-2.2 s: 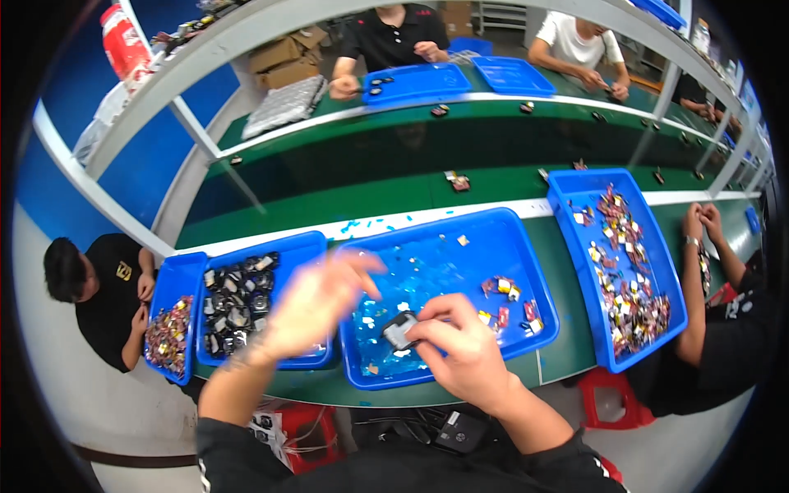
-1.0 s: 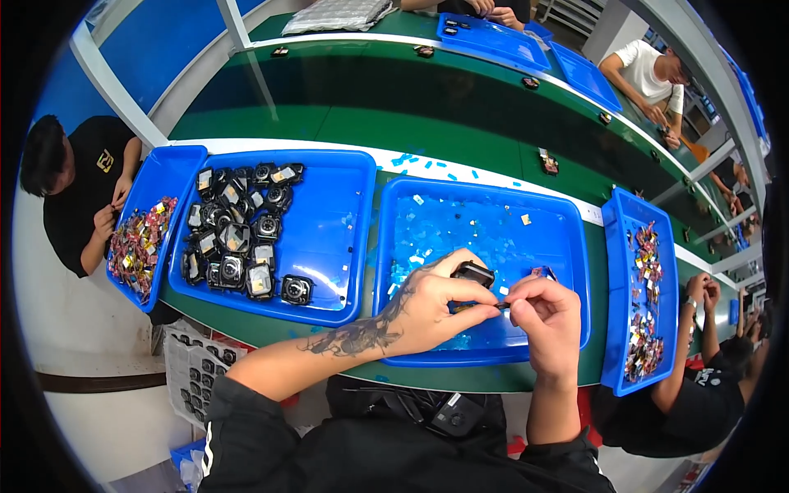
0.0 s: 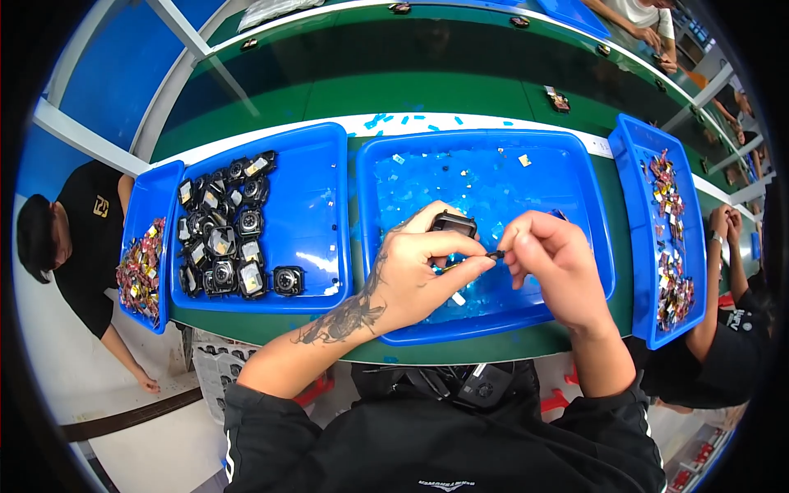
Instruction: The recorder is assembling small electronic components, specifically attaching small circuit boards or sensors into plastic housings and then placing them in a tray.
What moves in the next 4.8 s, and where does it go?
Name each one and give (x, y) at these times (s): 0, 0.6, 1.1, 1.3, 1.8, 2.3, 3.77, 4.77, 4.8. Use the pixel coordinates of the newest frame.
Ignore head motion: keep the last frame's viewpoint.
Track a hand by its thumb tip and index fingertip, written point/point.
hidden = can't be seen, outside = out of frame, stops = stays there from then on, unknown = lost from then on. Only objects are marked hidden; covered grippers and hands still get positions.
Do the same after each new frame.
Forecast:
black square plastic housing: (454, 227) (443, 217) (466, 213) (476, 215) (487, 219) (493, 233) (487, 234) stops
red circuit board with wired battery: (496, 255) (484, 240) (478, 249) (476, 243) (481, 252) hidden (500, 264) (493, 228) (495, 226)
left hand: (485, 269)/(481, 257) (480, 255)/(478, 241) (463, 228)/(465, 178) (469, 237)/(480, 192) (474, 245)/(490, 203) (475, 249)/(492, 210) (482, 267)/(500, 236) (480, 257)/(460, 177) (480, 255)/(461, 178)
right hand: (507, 239)/(503, 252) (499, 234)/(495, 204) (497, 238)/(493, 220) (488, 231)/(488, 215) (491, 237)/(496, 229) (495, 242)/(518, 236) (505, 263)/(510, 250) (495, 251)/(508, 248) (494, 250)/(507, 247)

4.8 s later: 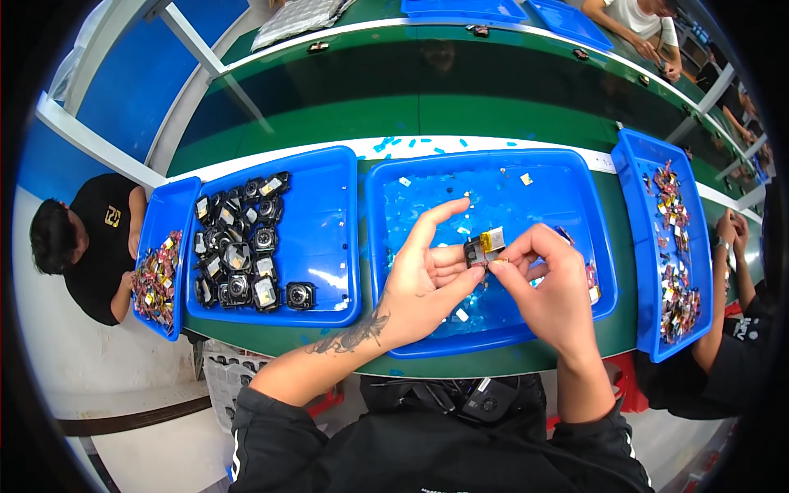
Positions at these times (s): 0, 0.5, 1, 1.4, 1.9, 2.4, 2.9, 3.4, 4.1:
black square plastic housing: (481, 251) (460, 246) (429, 246) (438, 250) (451, 255) (448, 144) (534, 113) stops
black square plastic housing: (300, 295) (300, 295) (300, 295) (300, 295) (300, 295) (300, 295) (304, 287) (482, 260) (462, 244)
red circuit board with wired battery: (493, 245) (470, 243) (434, 240) (445, 245) (459, 254) (448, 142) (534, 110) stops
left hand: (480, 273)/(461, 200) (473, 259)/(462, 228) (474, 256)/(469, 218) (482, 261)/(475, 223) (478, 260)/(468, 232) (380, 243)/(367, 194) (317, 296)/(298, 280) (472, 284)/(491, 278) (471, 257)/(481, 209)
right hand: (493, 267)/(506, 265) (486, 265)/(504, 242) (496, 254)/(503, 245) (500, 247)/(517, 226) (488, 259)/(503, 216) (498, 140)/(500, 113) (529, 95)/(535, 93) (492, 276)/(478, 272) (596, 277)/(600, 274)

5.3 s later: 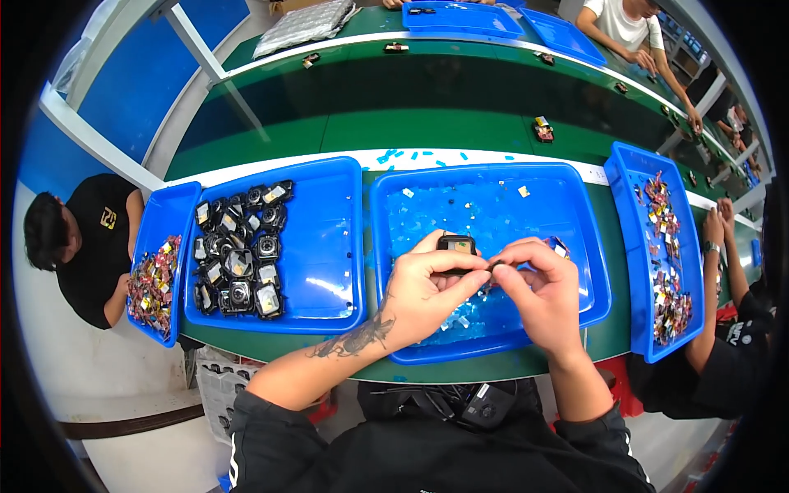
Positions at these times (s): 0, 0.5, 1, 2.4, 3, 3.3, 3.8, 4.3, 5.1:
black square plastic housing: (456, 249) (462, 248) (454, 239) (488, 249) (481, 264) (482, 271) (479, 262) (481, 255) (474, 190)
red circuit board with wired battery: (493, 271) (470, 273) (469, 294) (494, 281) (498, 279) (499, 277) (496, 271) (478, 267) (470, 194)
left hand: (481, 277)/(488, 264) (468, 265)/(475, 218) (463, 237)/(470, 216) (472, 261)/(483, 221) (471, 283)/(488, 269) (462, 291)/(469, 278) (471, 282)/(477, 265) (484, 281)/(490, 262) (426, 255)/(420, 213)
right hand: (498, 273)/(499, 261) (481, 272)/(478, 258) (479, 273)/(478, 256) (502, 263)/(518, 239) (508, 279)/(510, 268) (513, 268)/(512, 263) (512, 267)/(513, 263) (498, 277)/(514, 253) (519, 175)/(516, 142)

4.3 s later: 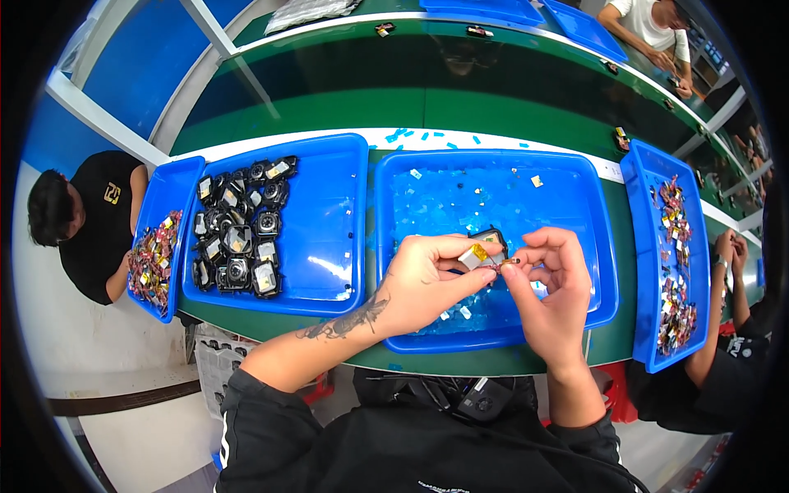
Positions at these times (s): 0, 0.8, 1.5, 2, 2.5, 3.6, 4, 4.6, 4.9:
black square plastic housing: (488, 245) (480, 176) (560, 120) stops
black square plastic housing: hidden hidden (320, 252) (427, 219) (466, 256) (444, 235) (446, 226) (467, 258) (468, 220)
red circuit board with wired battery: (485, 258) (474, 180) (556, 117) stops
red circuit board with wired battery: hidden hidden (555, 239) (559, 233) (509, 290) (487, 266) (493, 256) (486, 287) (527, 281)
red circuit board with wired battery: hidden hidden (566, 248) (571, 240) (495, 302) (502, 275) (558, 285) hidden hidden
left hand: (490, 271)/(498, 252) (431, 240)/(427, 195) (321, 229)/(309, 221) (452, 223)/(461, 206) (490, 287)/(512, 270) (478, 257)/(483, 249) (479, 249)/(483, 242) (492, 264)/(504, 245) (465, 236)/(470, 193)
right hand: (505, 268)/(523, 244) (533, 163)/(532, 128) (572, 189)/(572, 181) (580, 232)/(583, 232) (529, 251)/(517, 251) (494, 277)/(510, 270) (562, 270)/(566, 256) (502, 269)/(505, 251) (532, 267)/(535, 246)

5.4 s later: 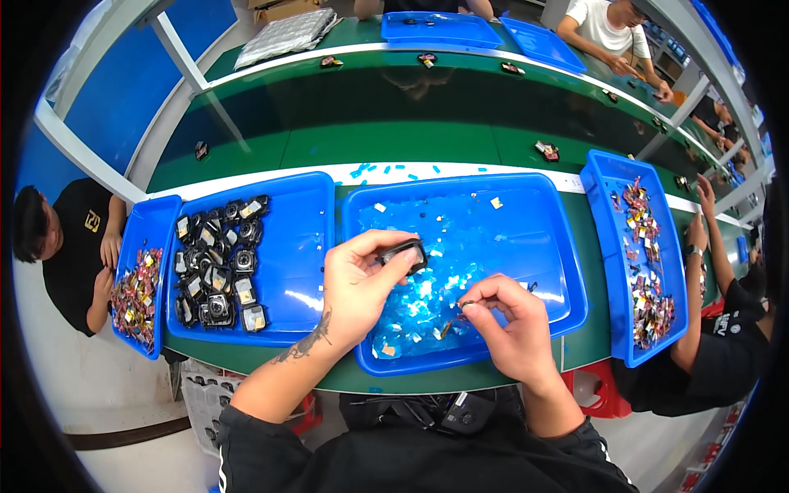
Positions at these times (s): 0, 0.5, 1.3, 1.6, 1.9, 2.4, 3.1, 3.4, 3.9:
black square plastic housing: (403, 256) (437, 274) (457, 268) (460, 268) (462, 273) (452, 263) (447, 275) (448, 278) (455, 272)
red circuit board with wired battery: (459, 320) (444, 294) (444, 293) (447, 294) (446, 295) (444, 297) (446, 313) (440, 310) (450, 304)
left hand: (413, 257)/(409, 233) (440, 273)/(433, 262) (447, 288)/(453, 264) (449, 290)/(453, 265) (448, 295)/(455, 268) (441, 280)/(440, 250) (445, 296)/(466, 281) (449, 302)/(460, 285) (451, 300)/(452, 238)
right hand: (463, 309)/(464, 301) (455, 293)/(459, 283) (462, 283)/(467, 277) (463, 283)/(468, 278) (465, 282)/(485, 278) (473, 266)/(493, 241) (480, 299)/(482, 287) (478, 297)/(481, 285) (467, 297)/(481, 256)

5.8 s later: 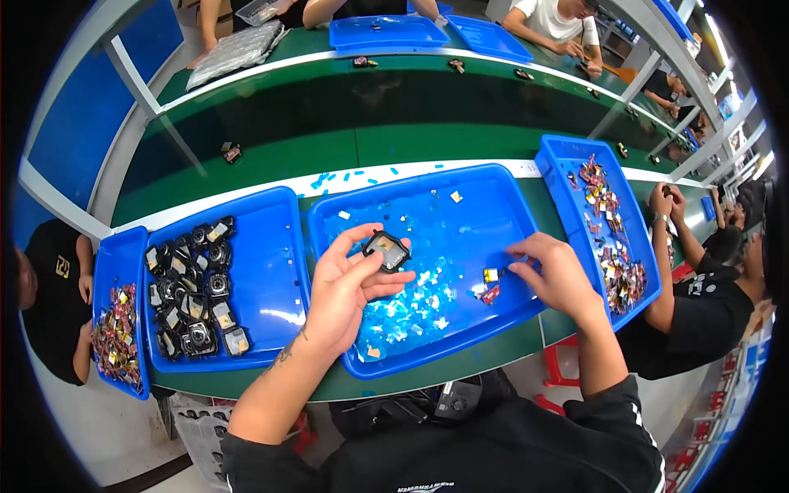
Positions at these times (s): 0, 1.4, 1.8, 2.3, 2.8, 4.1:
black square plastic housing: (387, 251) (398, 267) (402, 266) (420, 256) (429, 259) (415, 253)
red circuit board with wired battery: (492, 283) (425, 287) (423, 291) (422, 298) (434, 295) (430, 284)
left hand: (378, 252)/(379, 228) (429, 295)/(430, 285) (417, 291)/(427, 276) (417, 280)/(419, 245) (422, 285)/(427, 247) (407, 271)/(411, 233)
right hand: (515, 267)/(513, 256) (467, 264)/(467, 246) (436, 281)/(432, 265) (429, 277)/(419, 264) (435, 271)/(437, 266) (441, 296)/(449, 275)

